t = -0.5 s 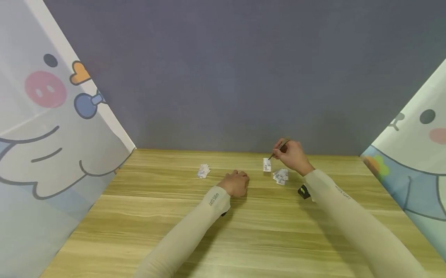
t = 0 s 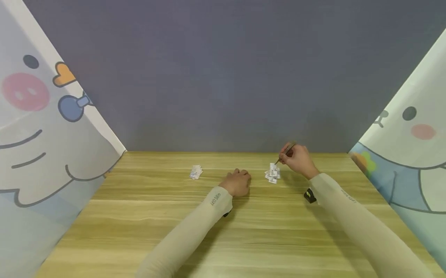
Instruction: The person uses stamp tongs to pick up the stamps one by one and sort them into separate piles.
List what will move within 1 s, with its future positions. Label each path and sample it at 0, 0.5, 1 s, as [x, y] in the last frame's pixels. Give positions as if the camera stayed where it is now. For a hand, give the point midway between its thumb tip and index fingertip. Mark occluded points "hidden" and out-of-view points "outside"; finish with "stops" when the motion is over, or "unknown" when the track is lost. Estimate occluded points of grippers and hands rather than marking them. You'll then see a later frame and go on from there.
left hand: [251, 184] [272, 190] [272, 188]

